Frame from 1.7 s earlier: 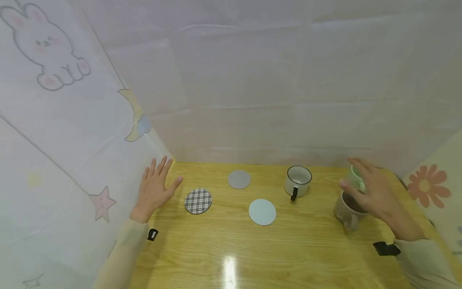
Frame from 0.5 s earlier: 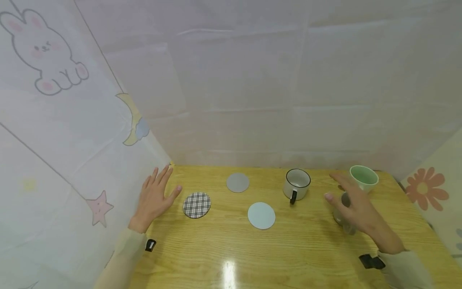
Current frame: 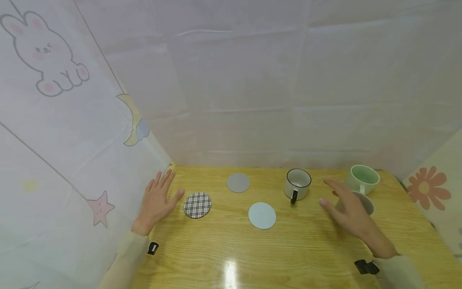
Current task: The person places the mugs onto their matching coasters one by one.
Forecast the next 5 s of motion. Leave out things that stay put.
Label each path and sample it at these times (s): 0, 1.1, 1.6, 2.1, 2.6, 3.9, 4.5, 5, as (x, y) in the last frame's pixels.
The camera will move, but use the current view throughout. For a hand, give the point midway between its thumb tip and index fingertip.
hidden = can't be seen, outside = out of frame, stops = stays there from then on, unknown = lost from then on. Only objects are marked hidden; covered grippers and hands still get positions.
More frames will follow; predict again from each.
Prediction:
right hand: (329, 190) (319, 196) (312, 197) (312, 199) (311, 198) (304, 198) (302, 197) (300, 196)

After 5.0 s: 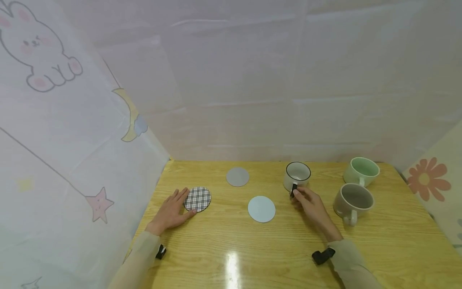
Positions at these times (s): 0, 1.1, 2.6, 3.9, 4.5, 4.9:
white mug with black rim and handle: (297, 177) (296, 177) (292, 178) (287, 179) (282, 179) (280, 179)
right hand: (299, 191) (296, 192) (292, 195) (287, 198) (281, 198) (278, 198)

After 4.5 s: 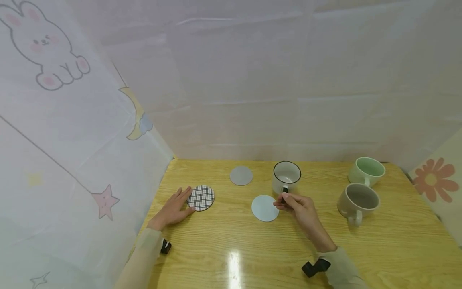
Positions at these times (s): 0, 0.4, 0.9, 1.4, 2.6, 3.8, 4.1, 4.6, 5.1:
white mug with black rim and handle: (286, 178) (284, 178) (279, 177) (277, 178) (266, 179) (257, 183) (255, 184) (249, 183) (245, 183)
right hand: (285, 198) (282, 198) (279, 198) (276, 199) (265, 201) (257, 206) (255, 207) (250, 207) (246, 207)

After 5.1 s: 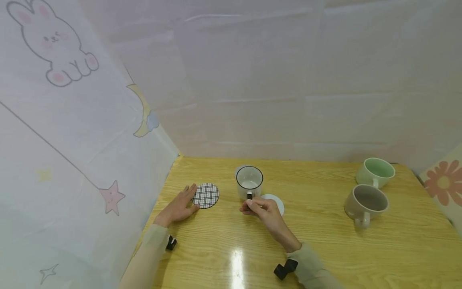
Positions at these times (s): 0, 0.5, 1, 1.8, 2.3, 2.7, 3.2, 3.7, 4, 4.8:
white mug with black rim and handle: (250, 182) (244, 183) (240, 182) (234, 183) (231, 181) (228, 182) (226, 183) (222, 184) (220, 184) (217, 183)
right hand: (250, 206) (244, 206) (239, 206) (233, 205) (228, 204) (225, 204) (223, 205) (220, 206) (218, 206) (214, 203)

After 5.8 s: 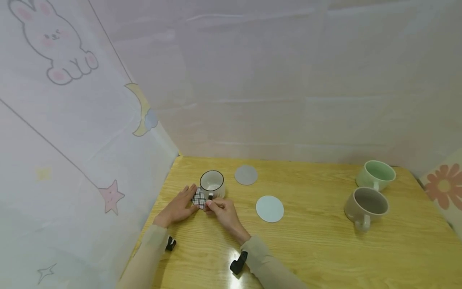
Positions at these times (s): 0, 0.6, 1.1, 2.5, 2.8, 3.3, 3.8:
white mug with black rim and handle: (213, 185) (209, 186) (207, 186) (204, 187) stops
right hand: (210, 206) (206, 206) (205, 206) (200, 206) stops

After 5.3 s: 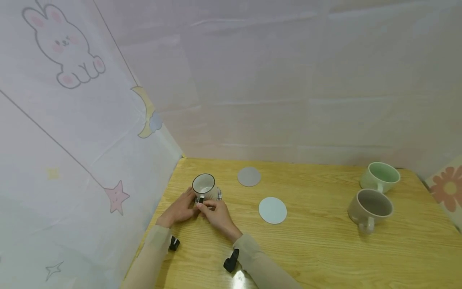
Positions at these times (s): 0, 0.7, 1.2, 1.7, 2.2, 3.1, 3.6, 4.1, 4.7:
left hand: (205, 198) (203, 196) (197, 193) (194, 189) (195, 188) (200, 188) (207, 187) (215, 185) (223, 182)
right hand: (201, 207) (204, 206) (207, 206) (213, 204) (222, 205) (239, 206) (245, 211) (254, 217) (268, 218)

